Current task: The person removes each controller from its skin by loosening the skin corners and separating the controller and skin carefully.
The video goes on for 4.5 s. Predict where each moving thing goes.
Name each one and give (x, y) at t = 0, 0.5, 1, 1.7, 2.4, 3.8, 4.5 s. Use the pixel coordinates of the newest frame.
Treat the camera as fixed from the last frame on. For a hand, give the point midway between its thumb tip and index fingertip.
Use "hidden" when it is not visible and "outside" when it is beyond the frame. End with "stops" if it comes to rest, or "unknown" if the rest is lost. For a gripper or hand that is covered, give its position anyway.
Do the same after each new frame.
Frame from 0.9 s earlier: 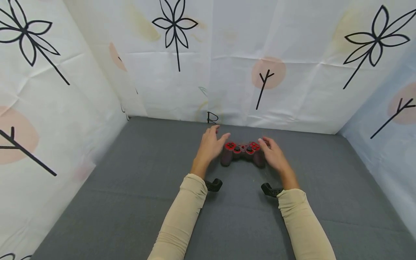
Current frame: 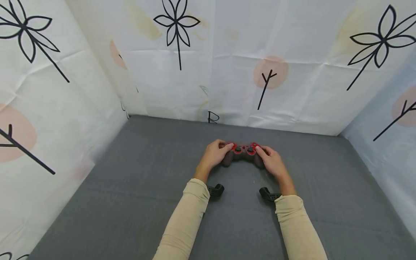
translucent gray controller skin: (244, 154) (244, 154) (243, 145) (244, 145) (245, 149) (244, 149) (241, 150)
left hand: (228, 143) (229, 145) (230, 133) (238, 137) (239, 141) stops
right hand: (258, 147) (258, 147) (257, 143) (256, 142) (252, 144) (249, 149) (249, 153)

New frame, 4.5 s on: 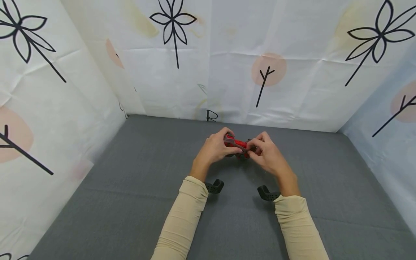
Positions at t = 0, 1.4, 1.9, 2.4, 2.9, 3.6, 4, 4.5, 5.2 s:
red game controller: (240, 145) (245, 146) (246, 147) (245, 147) (243, 144) (233, 141) (233, 141) (237, 141) (252, 141)
translucent gray controller skin: (240, 148) (246, 149) (247, 149) (248, 149) (245, 147) (238, 145) (237, 145) (240, 145) (252, 145)
left hand: (236, 142) (242, 143) (244, 145) (242, 143) (238, 140) (228, 138) (228, 138) (232, 137) (246, 138)
right hand: (248, 151) (257, 140) (259, 141) (261, 143) (258, 142) (252, 145) (250, 146) (253, 140) (263, 136)

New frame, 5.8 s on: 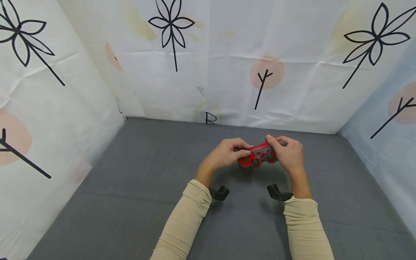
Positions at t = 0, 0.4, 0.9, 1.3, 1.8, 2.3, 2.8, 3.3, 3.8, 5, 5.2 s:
red game controller: (258, 152) (259, 153) (260, 157) (259, 155) (257, 155) (259, 155) (261, 151) (262, 147) (262, 145) (249, 143) (246, 145)
translucent gray controller skin: (259, 156) (261, 156) (261, 159) (260, 157) (258, 156) (259, 156) (261, 153) (262, 150) (262, 148) (245, 148) (243, 150)
left hand: (251, 152) (251, 153) (250, 155) (248, 150) (245, 147) (245, 147) (243, 143) (242, 142) (245, 144) (234, 140) (230, 146)
right hand: (269, 141) (270, 142) (269, 146) (268, 145) (265, 146) (267, 145) (271, 143) (282, 141) (281, 134) (249, 147) (246, 149)

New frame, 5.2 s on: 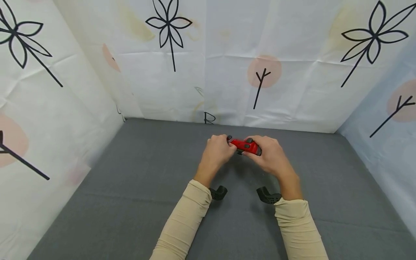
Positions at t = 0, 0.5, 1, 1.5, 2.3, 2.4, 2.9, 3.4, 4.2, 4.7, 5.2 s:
red game controller: (244, 145) (246, 147) (242, 146) (244, 146) (263, 150) (263, 150) (261, 150) (258, 153) (260, 153) (262, 149) (264, 143)
translucent gray controller skin: (241, 150) (242, 152) (239, 151) (240, 150) (263, 154) (263, 155) (261, 152) (257, 155) (260, 155) (262, 151) (264, 146)
left hand: (228, 146) (228, 146) (223, 139) (223, 138) (253, 147) (255, 149) (251, 144) (245, 142) (244, 142) (242, 135) (242, 134)
right hand: (245, 148) (246, 150) (244, 151) (245, 151) (270, 140) (270, 140) (269, 138) (267, 144) (271, 145) (274, 141) (281, 140)

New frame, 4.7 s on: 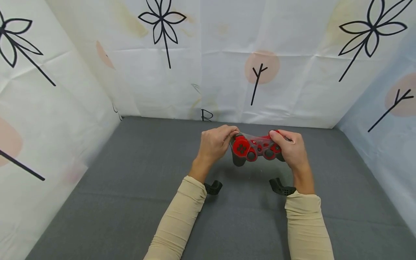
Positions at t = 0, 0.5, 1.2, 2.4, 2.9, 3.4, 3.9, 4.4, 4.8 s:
red game controller: (259, 147) (260, 140) (266, 136) (248, 136) (239, 130) (237, 128) (233, 122) (229, 125) (233, 129)
translucent gray controller skin: (258, 148) (260, 144) (265, 141) (250, 142) (243, 134) (242, 133) (244, 129) (236, 132) (239, 136)
left hand: (238, 132) (238, 132) (242, 138) (244, 137) (234, 130) (234, 127) (231, 122) (227, 125) (229, 129)
right hand: (271, 138) (278, 137) (287, 136) (264, 128) (261, 126) (261, 127) (265, 127) (252, 133) (255, 131)

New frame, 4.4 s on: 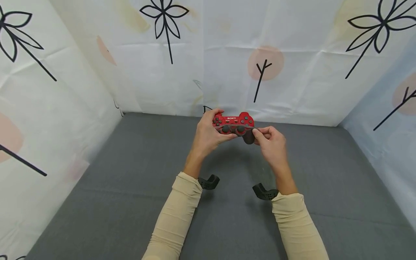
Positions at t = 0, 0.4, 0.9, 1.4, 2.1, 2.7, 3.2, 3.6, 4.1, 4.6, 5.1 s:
red game controller: (232, 123) (235, 127) (238, 133) (239, 134) (235, 129) (232, 125) (233, 124) (243, 130) (248, 131) (258, 130) (255, 133)
translucent gray controller skin: (239, 130) (241, 134) (240, 141) (241, 141) (235, 139) (232, 134) (237, 133) (246, 139) (250, 140) (257, 138) (254, 141)
left hand: (229, 123) (231, 127) (235, 131) (238, 133) (233, 128) (229, 124) (230, 124) (241, 129) (247, 132) (244, 132) (242, 138)
right hand: (255, 130) (258, 129) (245, 140) (246, 141) (243, 141) (239, 137) (252, 130) (265, 121) (261, 125) (274, 121) (271, 123)

